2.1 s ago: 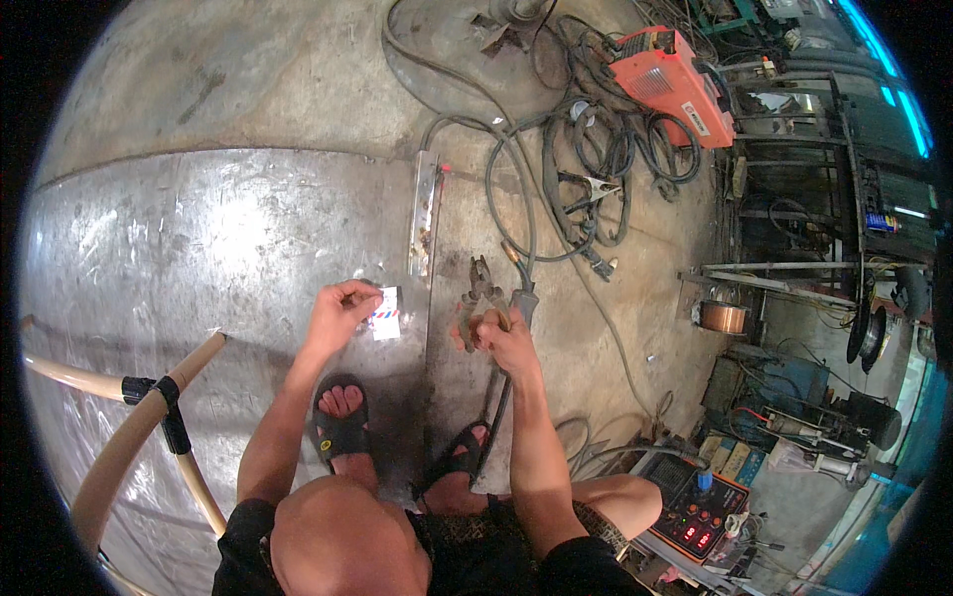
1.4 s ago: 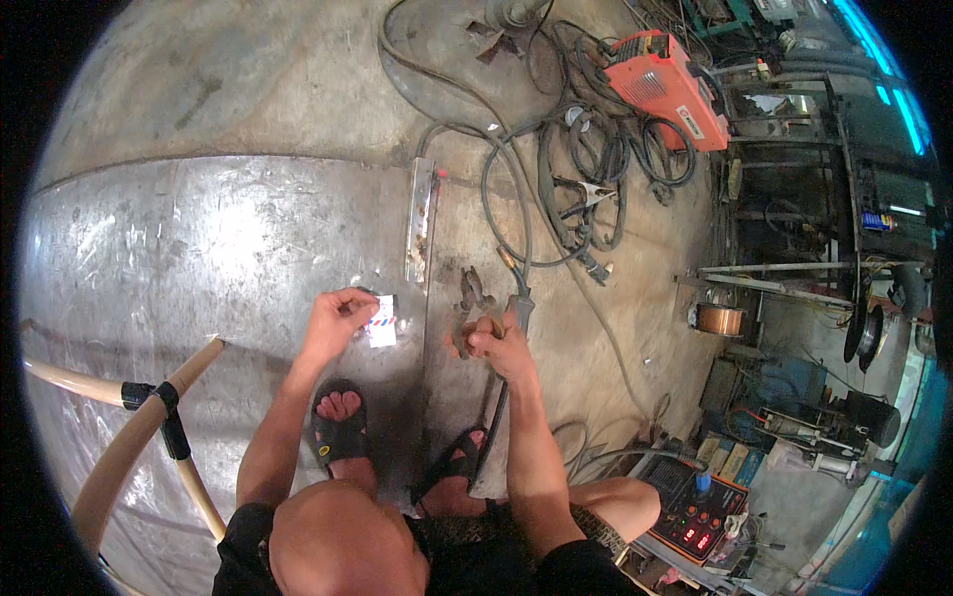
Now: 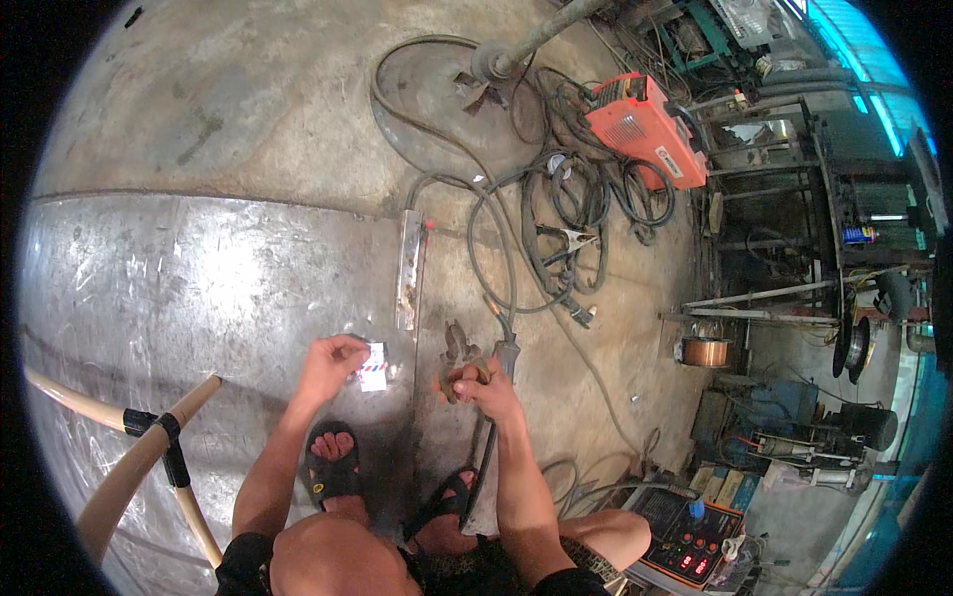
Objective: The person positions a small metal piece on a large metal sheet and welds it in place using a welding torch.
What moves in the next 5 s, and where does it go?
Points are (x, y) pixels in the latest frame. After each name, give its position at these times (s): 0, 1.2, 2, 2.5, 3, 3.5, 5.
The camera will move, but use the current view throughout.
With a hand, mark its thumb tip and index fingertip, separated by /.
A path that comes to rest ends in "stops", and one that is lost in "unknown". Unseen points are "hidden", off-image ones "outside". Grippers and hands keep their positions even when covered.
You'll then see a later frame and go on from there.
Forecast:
white card with red and blue stripes: (372, 367) (362, 285) (380, 269) stops
pliers with worn grips: (460, 361) (446, 289) (441, 283) (443, 292) (418, 284) (418, 279) (435, 297)
left hand: (366, 357)/(366, 353) (353, 272)/(352, 268) (374, 258)/(374, 255) stops
right hand: (453, 384)/(468, 392) (446, 310)/(456, 312) (439, 301)/(453, 303) (441, 307)/(449, 321) (415, 298)/(431, 308) (406, 299)/(420, 302) (428, 312)/(438, 323)

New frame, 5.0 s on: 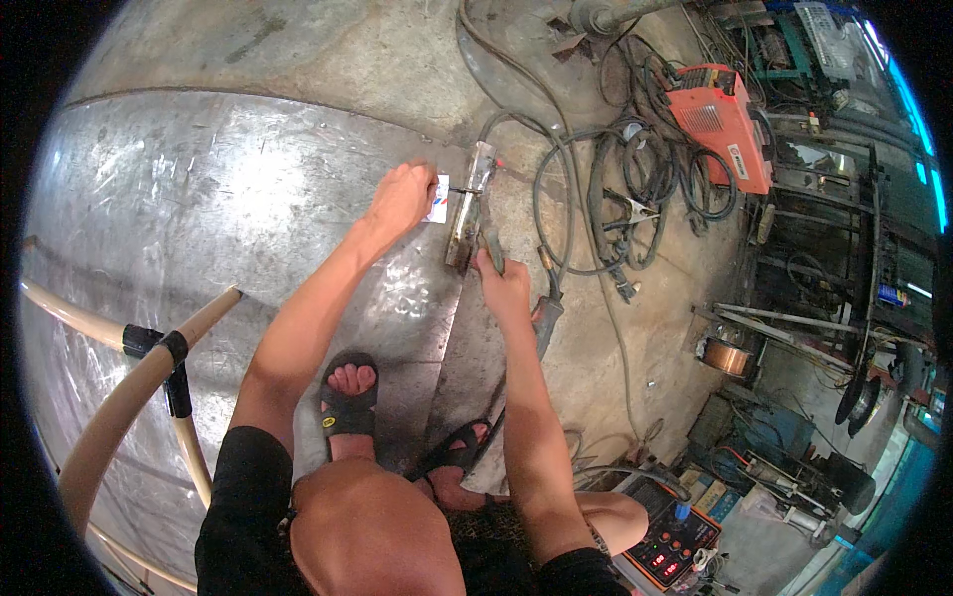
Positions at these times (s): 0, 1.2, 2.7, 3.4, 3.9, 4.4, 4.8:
white card with red and blue stripes: (436, 200) (387, 258) (398, 273) (394, 271) (394, 265) stops
pliers with worn grips: (490, 238) (537, 271) (496, 288) (491, 287) (495, 287) (496, 287) (486, 281)
short metal rod: (465, 191) (492, 222) hidden hidden hidden hidden hidden
left hand: (430, 185)/(429, 185) (377, 239)/(380, 237) (392, 256)/(394, 252) (387, 254)/(388, 252) (388, 247)/(392, 244) (391, 248)/(393, 243) (383, 245)/(386, 239)
right hand: (481, 252)/(486, 265) (520, 294)/(519, 288) (508, 318)/(488, 334) (504, 312)/(486, 336) (511, 316)/(491, 334) (510, 319)/(492, 336) (497, 303)/(486, 327)

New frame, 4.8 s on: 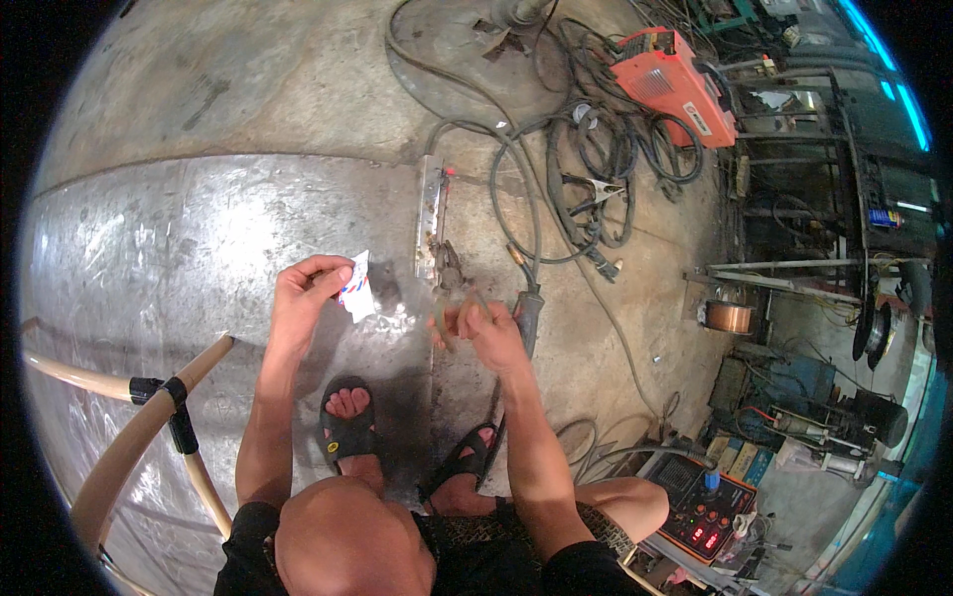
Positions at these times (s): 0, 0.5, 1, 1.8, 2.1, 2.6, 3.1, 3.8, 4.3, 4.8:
white card with red and blue stripes: (356, 288) (381, 236) (383, 223) (370, 226) (392, 227) (400, 218) (398, 219) (389, 220) (389, 220) (393, 211)
pliers with worn grips: (454, 288) (465, 252) (450, 231) (458, 224) (460, 223) (471, 261) (462, 335) (377, 261) (382, 238) (382, 224)
short metal rod: hidden (411, 223) (398, 204) (395, 216) (407, 209) (409, 199) stops
left hand: (347, 272)/(350, 265) (372, 227)/(370, 220) (378, 211)/(379, 203) (358, 212)/(359, 203) (384, 222)/(382, 216) (386, 213)/(384, 214) (389, 215)/(387, 215) (385, 280)/(388, 280) (382, 257)/(379, 278) (381, 239)/(371, 265)
right hand: (467, 306)/(463, 331) (454, 260)/(468, 286) (447, 241)/(466, 267) (453, 229)/(477, 252) (451, 224)/(475, 246) (465, 275)/(471, 290) (454, 351)/(456, 358) (380, 321)/(392, 291) (533, 328)/(548, 328) (522, 333)/(537, 326)

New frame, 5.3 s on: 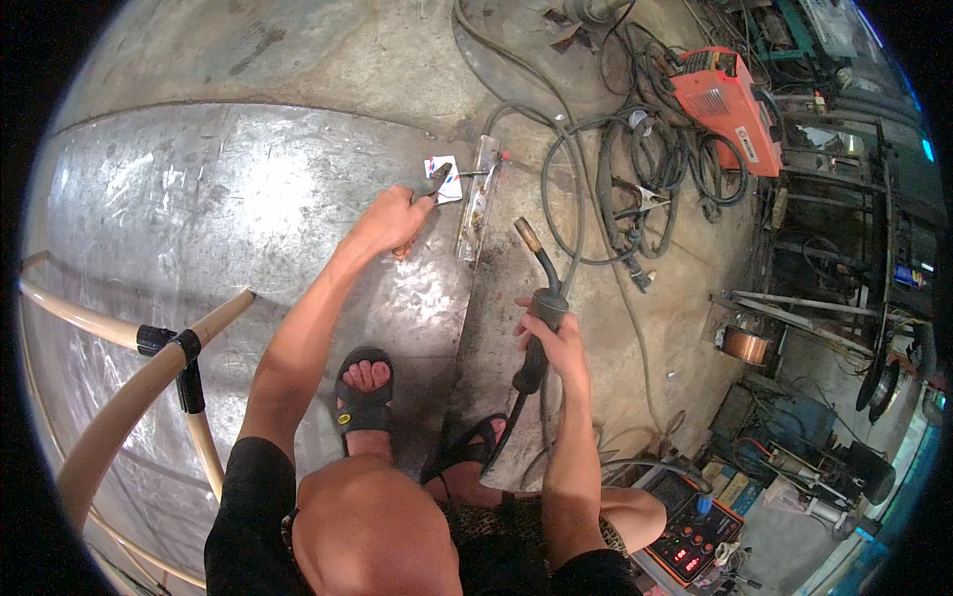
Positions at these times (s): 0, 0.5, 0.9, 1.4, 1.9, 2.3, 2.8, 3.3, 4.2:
black welding torch: (546, 310) (490, 256) (484, 253) (486, 255) (493, 256) (504, 259) (493, 259) (491, 255) (499, 253)
left hand: (429, 200)/(409, 230) (430, 199)/(409, 234) (429, 200)/(409, 232) (428, 198)/(423, 206) (427, 199)/(420, 212) (429, 193)/(408, 228) stops
right hand: (525, 318)/(524, 305) (480, 265)/(500, 258) (477, 265)/(496, 259) (471, 266)/(492, 257) (472, 268)/(490, 261) (484, 264)/(503, 250) (483, 264)/(504, 256) (477, 262)/(496, 259) (474, 262)/(493, 259)

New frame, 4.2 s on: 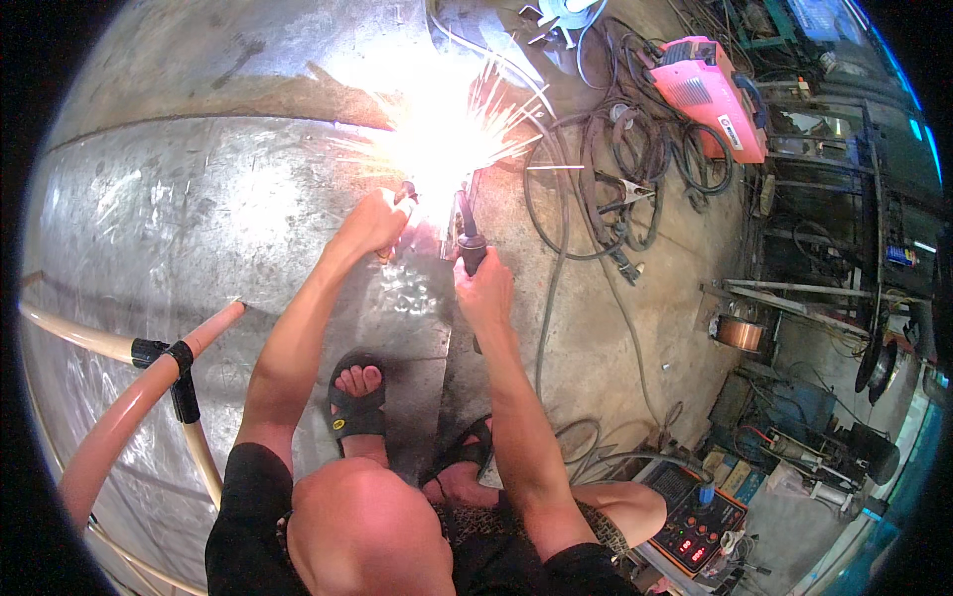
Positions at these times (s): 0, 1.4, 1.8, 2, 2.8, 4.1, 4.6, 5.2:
pliers with worn grips: (405, 197) (412, 190) (407, 194) (414, 190) (403, 195) (408, 196) (413, 197) (397, 232)
black welding torch: (472, 250) (472, 250) (470, 251) (471, 251) (466, 250) (497, 255) (537, 274) (539, 283)
left hand: (411, 203)/(395, 230) (411, 201)/(392, 235) (410, 202)/(392, 236) (410, 203)/(392, 235) (408, 202)/(400, 213) (409, 199)/(391, 219) (420, 204)/(399, 220) (398, 242)/(390, 271)
right hand: (459, 263)/(478, 260) (461, 266)/(481, 265) (460, 264)/(479, 261) (461, 264)/(479, 260) (458, 266)/(478, 258) (478, 263)/(486, 254) (521, 277)/(524, 277) (522, 307)/(544, 291)

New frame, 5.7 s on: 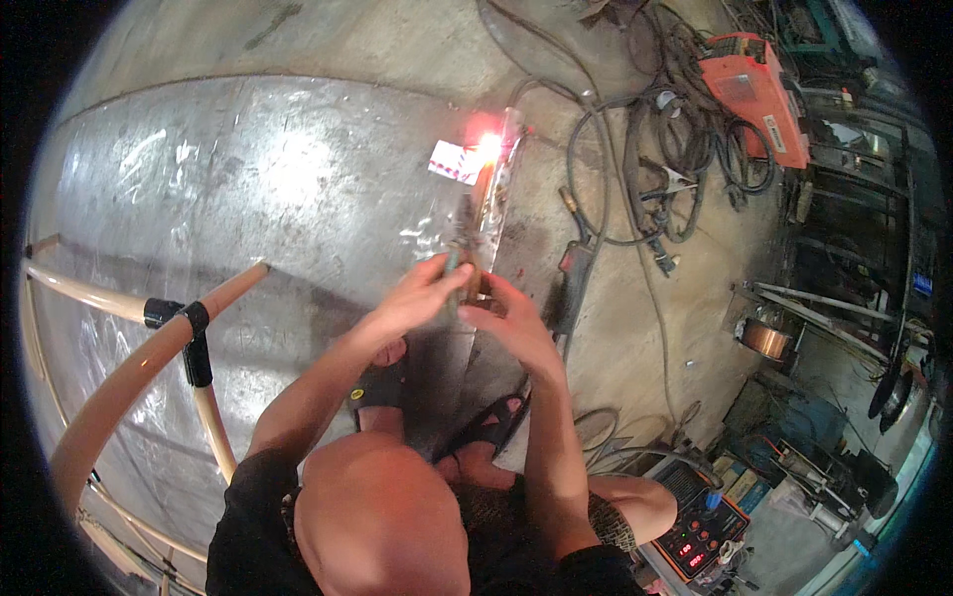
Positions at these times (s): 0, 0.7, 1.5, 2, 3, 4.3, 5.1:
white card with red and blue stripes: (454, 162) (459, 162) (442, 162) (441, 161) (437, 153) (418, 168) (415, 170)
pliers with worn grips: (463, 256) (537, 222) (543, 195) (546, 181) (542, 184) (554, 214) (461, 221)
left hand: (470, 266)/(470, 266) (465, 192)/(457, 181) (429, 165)/(433, 157) (440, 176)/(435, 163) (432, 166)/(433, 141) (427, 197)/(427, 173) (463, 215)/(445, 233)
right hand: (467, 306)/(479, 278) (526, 236)/(524, 247) (540, 205)/(544, 207) (542, 173)/(551, 196) (557, 205)/(564, 181) (552, 234)/(559, 230) (449, 279)/(473, 242)

